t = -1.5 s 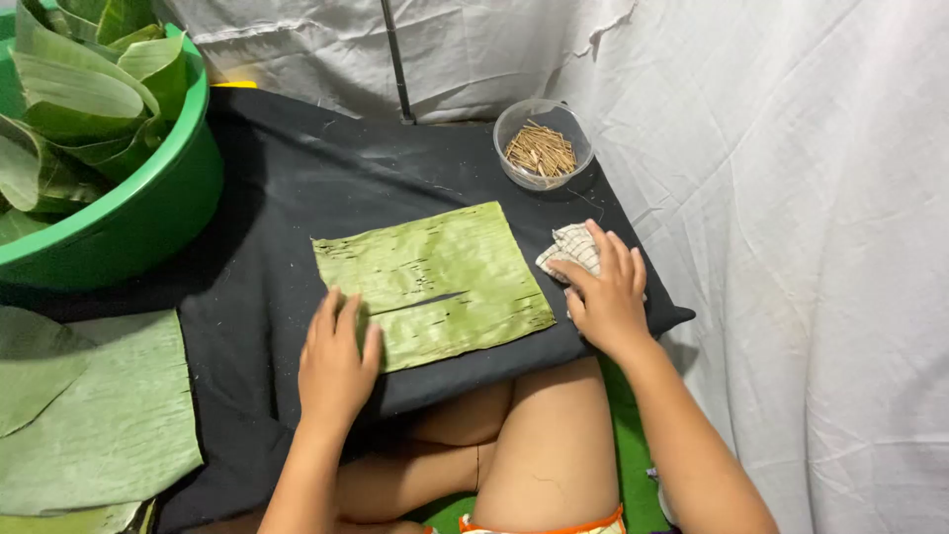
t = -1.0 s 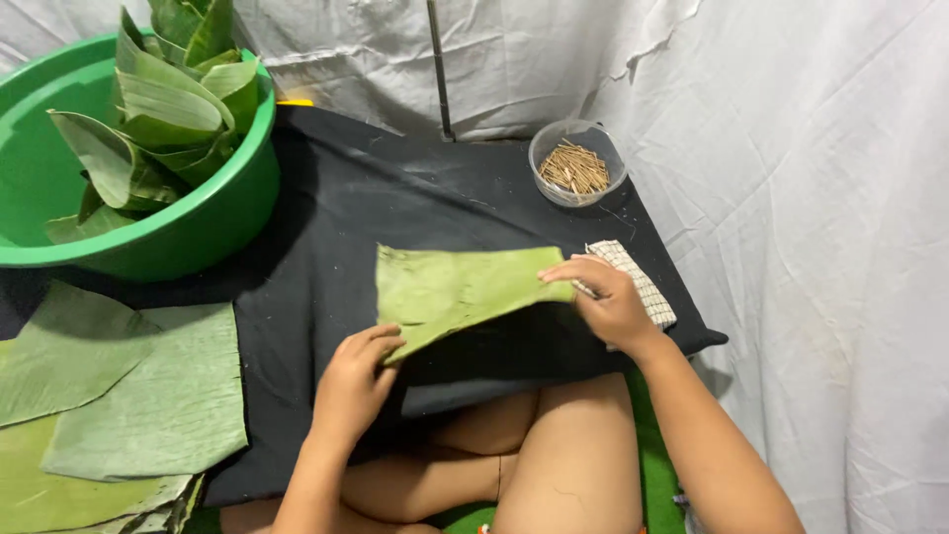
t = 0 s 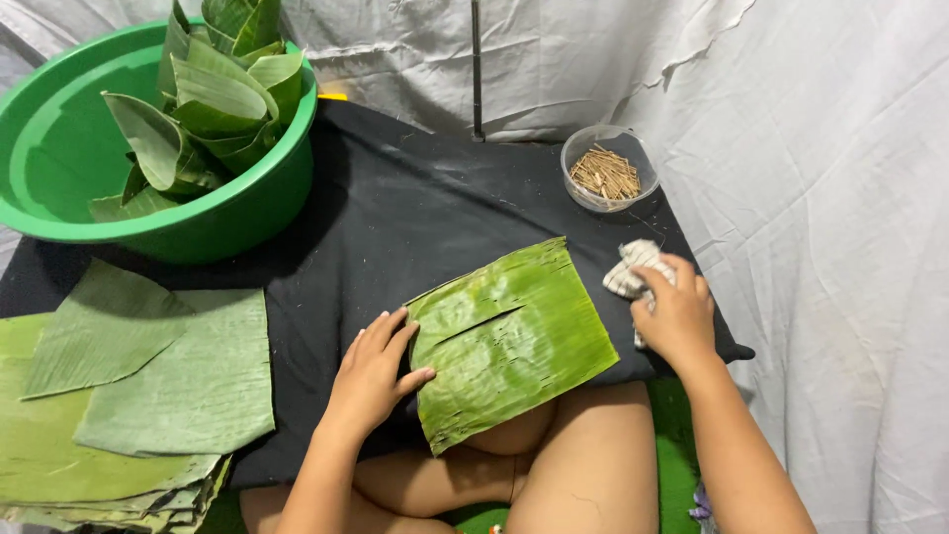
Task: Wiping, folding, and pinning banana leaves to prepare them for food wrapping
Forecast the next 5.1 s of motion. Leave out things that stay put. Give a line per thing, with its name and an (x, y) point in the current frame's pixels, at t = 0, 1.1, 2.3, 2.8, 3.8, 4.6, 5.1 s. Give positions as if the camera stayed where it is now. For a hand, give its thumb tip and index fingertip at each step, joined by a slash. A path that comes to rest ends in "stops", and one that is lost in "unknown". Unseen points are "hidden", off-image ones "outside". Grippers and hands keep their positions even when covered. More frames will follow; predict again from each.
split banana leaf sheet: (504, 341) (524, 338) (516, 336) (498, 340) (499, 335) (525, 352) (516, 332)
white checkered cloth: (638, 279) (484, 282) (451, 329) (588, 315) (547, 289) (519, 263) (471, 284)
left hand: (431, 374)/(416, 329) (433, 307)/(437, 301) (417, 332)/(425, 293) (424, 324)/(427, 298) (463, 331)/(457, 298) (528, 296)/(527, 278) (487, 305)/(478, 289)
right hand: (641, 303)/(637, 273) (487, 311)/(482, 280) (438, 372)/(449, 325) (582, 342)/(583, 306) (539, 309)/(548, 272) (591, 264)/(570, 254) (588, 262)/(564, 258)

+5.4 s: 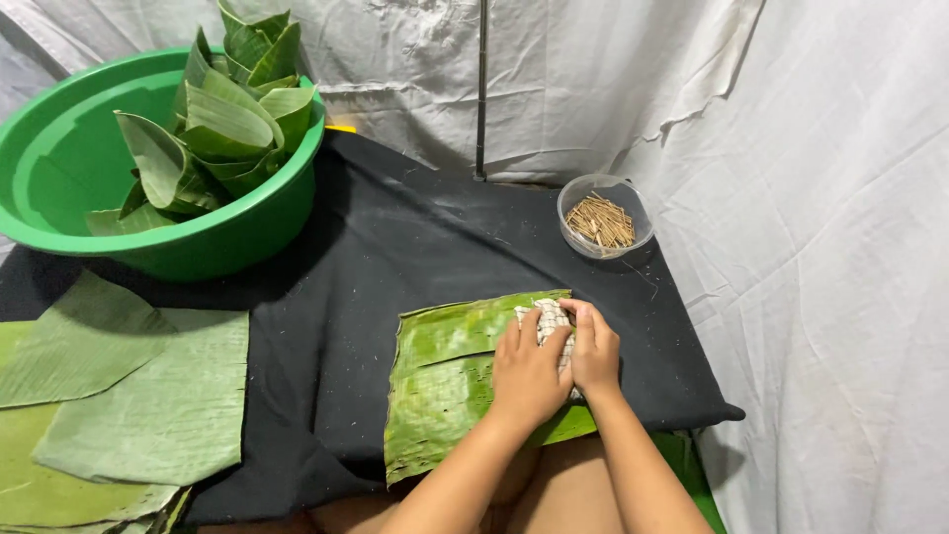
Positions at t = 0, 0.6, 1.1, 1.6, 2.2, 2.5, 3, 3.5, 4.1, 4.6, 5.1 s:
split banana leaf sheet: (477, 378) (498, 374) (480, 383) (494, 375) (475, 368) (496, 369) (474, 378) (509, 393) (463, 379) (494, 376) (496, 373)
white checkered cloth: (549, 326) (432, 354) (547, 346) (448, 366) (526, 373) (456, 384) (536, 337) (493, 321) (510, 315) (496, 349) (450, 364)
left hand: (573, 358)/(566, 332) (455, 377)/(443, 351) (574, 376)/(569, 354) (470, 393)/(466, 365) (555, 420)/(546, 372) (482, 423)/(473, 381) (569, 368)/(557, 329) (519, 348)/(501, 311) (540, 342)/(522, 308) (526, 379)/(508, 339) (481, 390)/(456, 356)
right hand: (588, 308)/(563, 302) (577, 307)/(556, 302) (575, 309)/(553, 303) (569, 310)/(551, 305) (579, 310)/(552, 307) (577, 309)/(549, 307) (573, 308)/(547, 310) (579, 305)/(553, 302) (578, 306)/(550, 306) stops

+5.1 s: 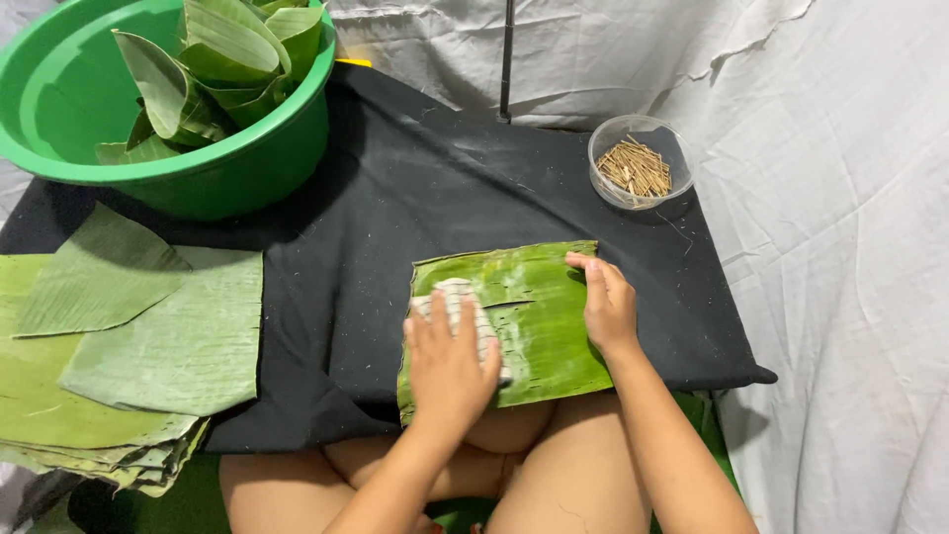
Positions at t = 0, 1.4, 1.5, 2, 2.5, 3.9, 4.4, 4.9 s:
split banana leaf sheet: (510, 326) (532, 322) (506, 329) (537, 325) (524, 324) (496, 325) (518, 313) (510, 328)
white checkered cloth: (463, 314) (488, 298) (517, 287) (499, 287) (429, 285) (551, 300) (454, 340) (639, 343)
left hand: (494, 342)/(470, 307) (526, 324)/(483, 280) (553, 318)/(517, 271) (527, 314)/(497, 269) (423, 330)/(417, 308) (434, 333)/(422, 302) (422, 348)/(422, 301) (439, 338)/(431, 312)
right hand: (594, 261)/(567, 261) (593, 261)/(564, 262) (592, 262)/(564, 263) (586, 264)/(565, 263) (421, 315)/(435, 269) (549, 337)/(545, 288) (447, 389)/(447, 336) (646, 381)/(637, 343)

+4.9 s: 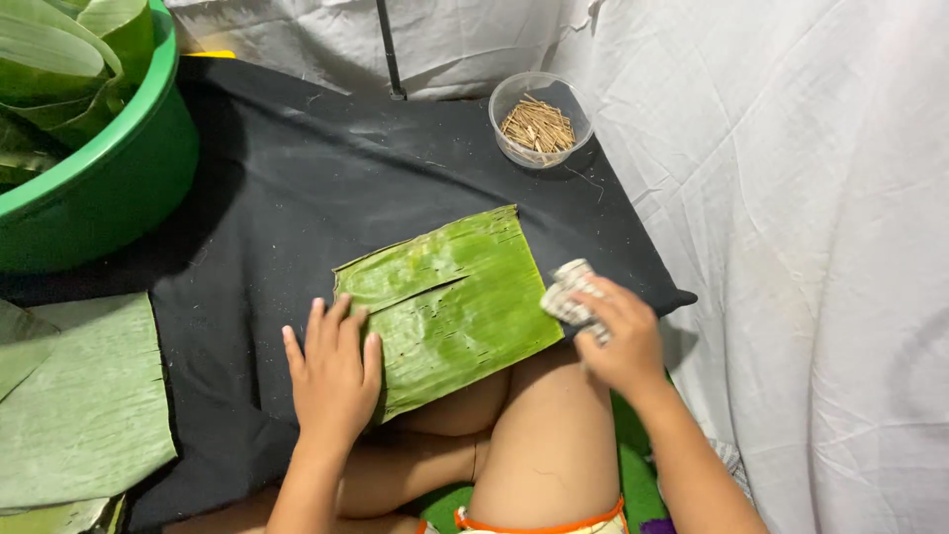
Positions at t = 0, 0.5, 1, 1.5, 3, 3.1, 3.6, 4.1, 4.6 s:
split banana leaf sheet: (448, 311) (438, 308) (436, 291) (430, 325) (412, 337) (412, 337) (402, 316) (402, 313) (396, 320)
white checkered cloth: (574, 297) (624, 266) stops
left hand: (376, 339)/(363, 314) (358, 410)/(393, 366) (279, 303)/(299, 259) (351, 321)/(340, 300) (392, 335)/(399, 287) (389, 341)/(402, 289) (372, 318)/(383, 261) (386, 314)/(393, 277) (391, 315)/(403, 303)
right hand: (587, 331)/(572, 297) (535, 391)/(491, 331) (517, 223)/(514, 209) (460, 226)/(459, 214) (443, 301)/(436, 284) (443, 305)/(434, 287) (438, 278)/(435, 267) (458, 296)/(458, 269) (456, 295)/(454, 270)

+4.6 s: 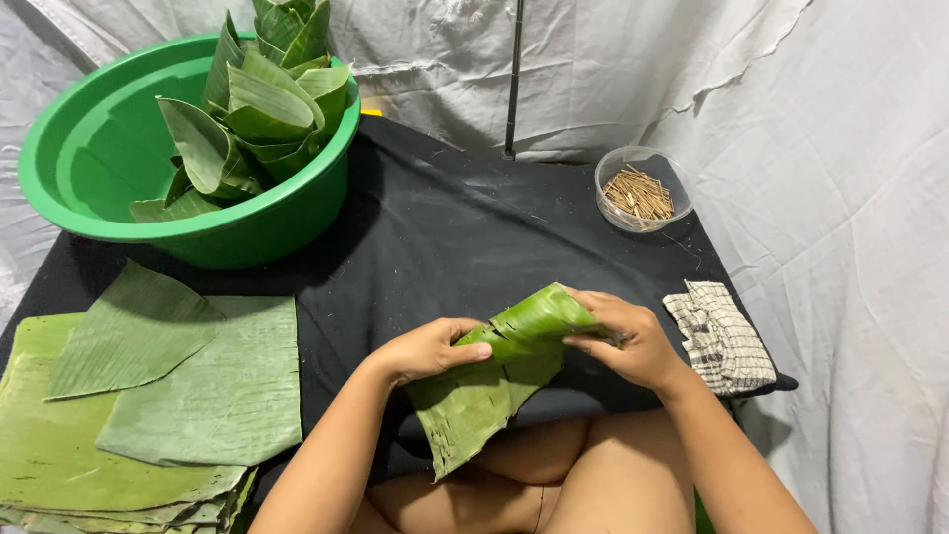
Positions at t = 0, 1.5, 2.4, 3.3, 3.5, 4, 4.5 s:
split banana leaf sheet: (501, 356) (493, 321) (468, 263) (453, 288) (459, 304) (455, 303) (472, 301)
left hand: (496, 351)/(504, 342) (476, 308)/(493, 296) (463, 299)/(445, 267) (451, 307)/(427, 294) (465, 313)/(454, 294) (482, 315)/(471, 299) (493, 314)/(474, 296)
right hand: (561, 341)/(563, 318) (551, 318)/(553, 304) (474, 333)/(510, 296) (505, 316)/(506, 295) (507, 329)/(509, 304) (493, 337)/(494, 309) (518, 329)/(515, 305)

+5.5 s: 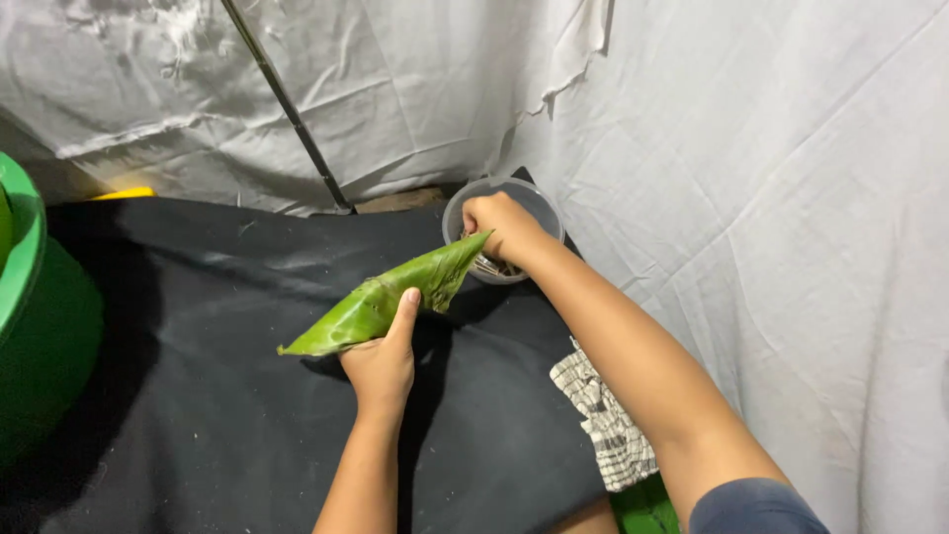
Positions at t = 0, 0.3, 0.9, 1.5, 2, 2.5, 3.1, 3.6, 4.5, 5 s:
split banana leaf sheet: (391, 297) (393, 299) (384, 292) (383, 302) (387, 300) (389, 308) (395, 291) (404, 286) (377, 264) (349, 287)
wooden toothpick: hidden hidden (471, 231) (423, 279) (431, 274) (443, 282) (434, 289) (442, 282) hidden hidden
left hand: (419, 291)/(390, 295) (424, 290)/(400, 293) (420, 288)/(398, 290) (426, 282)/(410, 281) (443, 282)/(422, 282) (449, 287)/(422, 301) (422, 289)/(405, 281) (364, 283)/(350, 276) (393, 272)/(343, 291) (388, 280)/(358, 267)
right hand: (471, 238)/(470, 236) (478, 240)/(473, 238) (471, 229)/(476, 213) (428, 275)/(430, 276) (437, 267)/(438, 266) (448, 276)/(450, 279) (460, 288)/(450, 246) (475, 266)/(472, 242) (445, 276)/(451, 249) (426, 297)/(422, 276)

